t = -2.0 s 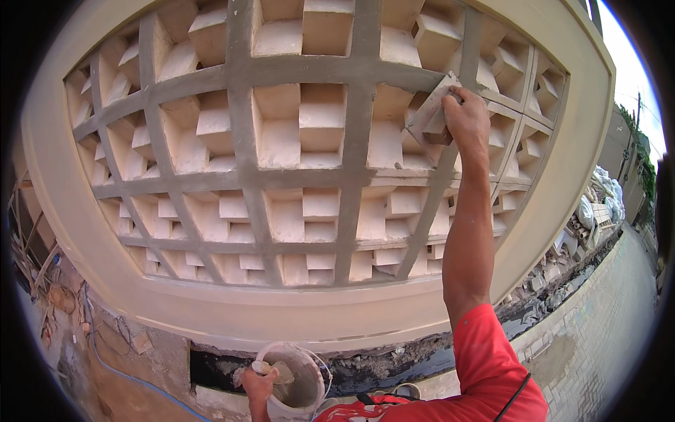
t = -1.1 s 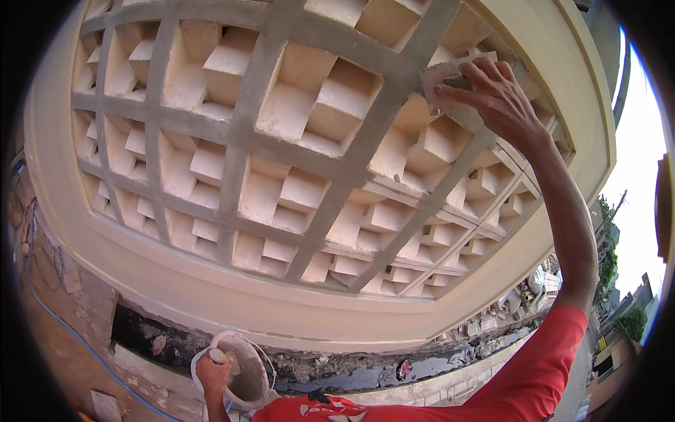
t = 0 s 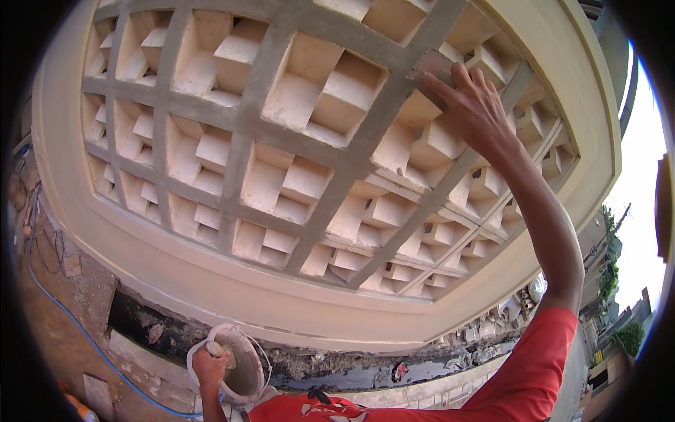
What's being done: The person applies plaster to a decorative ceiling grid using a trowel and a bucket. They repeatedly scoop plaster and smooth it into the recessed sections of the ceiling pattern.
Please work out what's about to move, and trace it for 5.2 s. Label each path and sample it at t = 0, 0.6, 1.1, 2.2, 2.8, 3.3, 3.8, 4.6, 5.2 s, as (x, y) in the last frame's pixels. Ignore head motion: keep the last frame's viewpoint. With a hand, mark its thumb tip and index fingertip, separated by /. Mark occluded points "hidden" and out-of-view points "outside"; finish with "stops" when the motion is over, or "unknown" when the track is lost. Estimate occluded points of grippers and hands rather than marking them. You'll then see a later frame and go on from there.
rectangular steel finishing trowel: (441, 80) (447, 90) (473, 109) (384, 142) (439, 174) (426, 144) (413, 134) (437, 148) (408, 149)
white plaster bucket: (233, 366) (228, 368) (225, 367) (213, 363) (207, 355) stops
small wooden-handled trowel: (220, 352) (216, 355) (210, 356) (196, 351) (192, 340) (185, 343) stops
left hand: (225, 355)/(215, 350) (221, 359)/(210, 354) (216, 358)/(204, 353) (200, 352)/(191, 348) (195, 341)/(185, 336) (186, 342)/(177, 337) stops
right hand: (454, 102)/(429, 77) (464, 110)/(442, 85) (482, 124)/(466, 98) (390, 130)/(395, 105) (453, 174)/(449, 152) (449, 142)/(446, 126) (434, 128)/(431, 108) (457, 146)/(455, 127) (423, 150)/(420, 120)

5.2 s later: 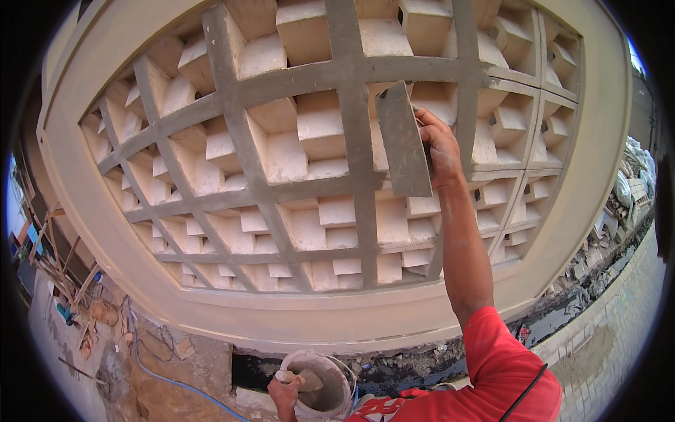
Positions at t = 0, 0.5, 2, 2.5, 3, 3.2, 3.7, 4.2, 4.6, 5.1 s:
rectangular steel finishing trowel: (404, 140) (394, 135) (432, 146) (456, 128) (446, 194) (437, 193) (436, 190) (464, 224) (465, 318) (459, 409)
white plaster bucket: (315, 385) (317, 385) (317, 385) (316, 382) (317, 385) (316, 384) (314, 386) (316, 386) (329, 394) (353, 391)
small wooden-handled trowel: (296, 379) (297, 380) (298, 381) (299, 376) (299, 381) (299, 379) (298, 383) (300, 382) (314, 388) (339, 389)
left hand: (298, 378)/(289, 377) (300, 381)/(290, 380) (298, 380)/(289, 380) (300, 375)/(291, 373) (300, 380)/(290, 376) (300, 380)/(288, 375) (301, 383)/(289, 378) (302, 381)/(293, 377) (315, 385)/(308, 380) (338, 390)/(331, 384)
right hand: (417, 135)/(400, 107) (408, 127)/(392, 100) (445, 142)/(435, 113) (469, 124)/(464, 100) (460, 186)/(444, 163) (449, 185)/(433, 163) (442, 180)/(425, 164) (472, 213)/(459, 197) (474, 306)/(466, 302) (469, 404)/(462, 403)

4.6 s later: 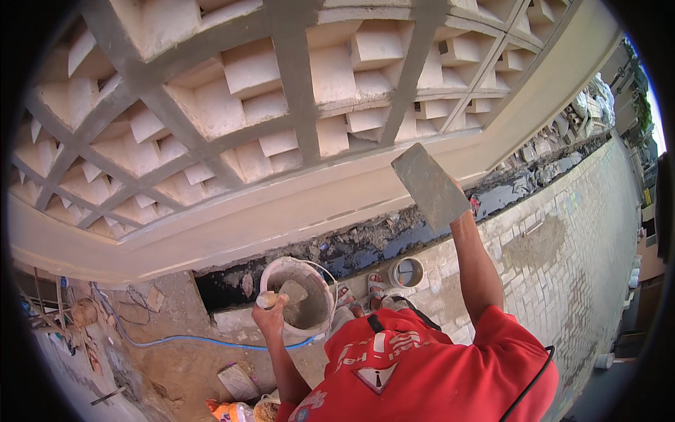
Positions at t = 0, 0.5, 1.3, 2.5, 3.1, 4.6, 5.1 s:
rectangular steel finishing trowel: (430, 187) (430, 283) (402, 270) (474, 65) outside outside outside
white plaster bucket: (297, 298) (321, 287) (363, 283) (294, 287) (282, 285) (289, 269) (285, 269)
small wooden-handled trowel: (281, 296) (306, 289) (354, 289) (278, 288) (267, 289) (272, 275) (269, 276)
left hand: (280, 293)/(271, 289) (305, 291)/(296, 285) (351, 296)/(341, 289) (281, 291)/(271, 289) (263, 290)/(260, 292) (268, 275)/(261, 274) (266, 276)/(259, 277)
right hand: (439, 173)/(428, 167) (439, 277)/(432, 276) (404, 273)/(408, 278) (478, 90)/(481, 43) unknown

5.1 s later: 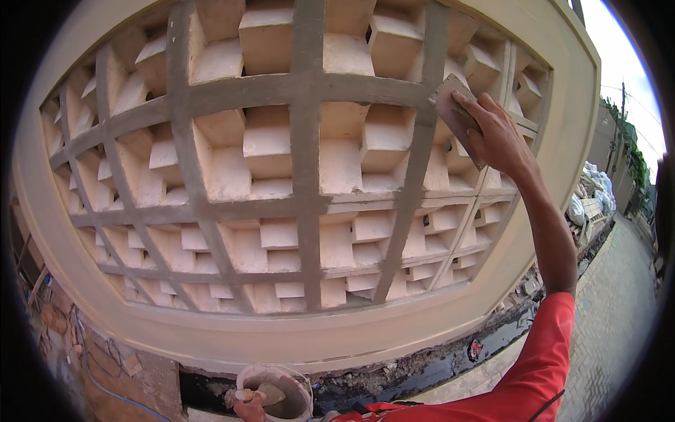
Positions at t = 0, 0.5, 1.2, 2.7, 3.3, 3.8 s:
rectangular steel finishing trowel: (461, 118) (439, 136) (429, 145) (389, 122) (378, 124) (386, 121)
white plaster bucket: (274, 395) (272, 395) (276, 389) (268, 395) (259, 400) (259, 397)
small wooden-handled trowel: (257, 396) (255, 395) (260, 386) (250, 394) (242, 397) (242, 394)
left hand: (254, 394)/(248, 394) (253, 393)/(243, 392) (262, 385)/(251, 383) (244, 391)/(238, 391) stops
right hand: (473, 126)/(456, 94) (449, 147)/(441, 106) (436, 155)/(433, 121) (396, 110)/(413, 95) (386, 107)/(404, 95) (398, 108)/(415, 95)

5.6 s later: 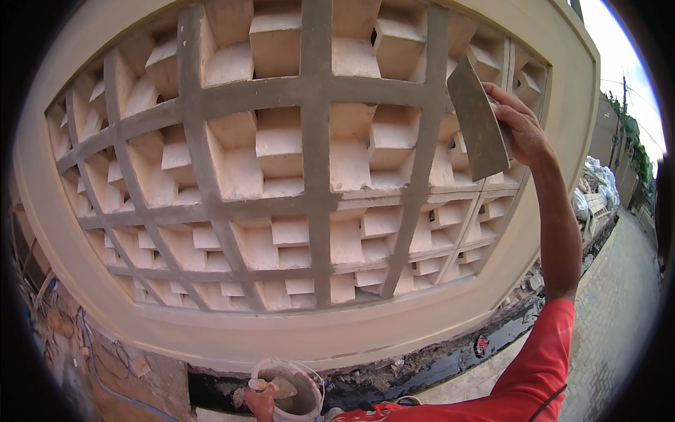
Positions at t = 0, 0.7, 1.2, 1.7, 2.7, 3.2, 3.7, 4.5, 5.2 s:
rectangular steel finishing trowel: (478, 119) (445, 88) (437, 84) (466, 146) (438, 120) (438, 132) (420, 164) (370, 142) (369, 158)
white plaster bucket: (287, 390) (284, 396) (284, 395) (278, 396) (288, 393) (293, 391) (291, 394) (278, 400) (275, 401)
small wooden-handled trowel: (270, 387) (267, 394) (267, 393) (261, 396) (272, 392) (278, 387) (275, 390) (262, 399) (258, 399)
left hand: (273, 386)/(263, 385) (268, 393)/(259, 391) (267, 392)/(258, 391) (257, 391)/(240, 389) (267, 389)/(260, 390) (279, 387)/(270, 385) (277, 390)/(268, 389) (261, 398)/(251, 395) (259, 399)/(248, 396)
right hand: (489, 106)/(472, 88) (456, 78)/(445, 73) (451, 75)/(437, 68) (468, 137)/(465, 108) (445, 117)/(442, 92) (441, 132)/(439, 108) (439, 155)/(432, 135) (397, 133)/(393, 117) (391, 152)/(391, 134)

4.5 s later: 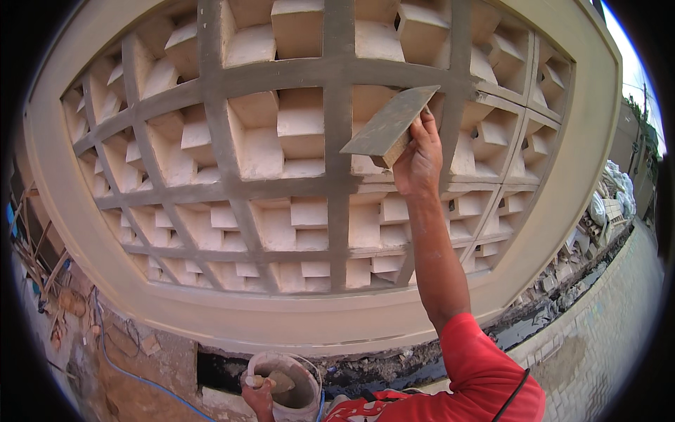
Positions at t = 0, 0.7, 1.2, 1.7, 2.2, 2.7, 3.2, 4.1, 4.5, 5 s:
rectangular steel finishing trowel: (390, 126) (389, 142) (402, 156) (345, 138) (341, 140) (362, 112) (423, 116) (328, 138) (390, 87) (478, 61)
white plaster bucket: (284, 384) (281, 385) (279, 385) (283, 383) (282, 381) (282, 382) (284, 386) (284, 390) (291, 383) (298, 376)
small wooden-handled trowel: (268, 382) (265, 382) (264, 384) (269, 378) (269, 378) (269, 379) (270, 384) (275, 387) (282, 380) (288, 372)
left hand: (268, 381)/(258, 378) (265, 381)/(255, 378) (260, 382)/(256, 381) (273, 377)/(263, 376) (273, 376)/(264, 375) (272, 379)/(265, 379) (270, 382)/(262, 380) (275, 387)/(267, 384) (283, 381)/(277, 378) (288, 372)/(282, 371)
right hand: (417, 118)/(415, 102) (412, 137)/(412, 119) (424, 151)/(413, 127) (351, 141)/(346, 107) (340, 135)/(343, 102) (357, 104)/(363, 73) (433, 98)/(444, 79) (338, 131)/(340, 103) (403, 102)/(384, 86) (473, 34)/(458, 32)

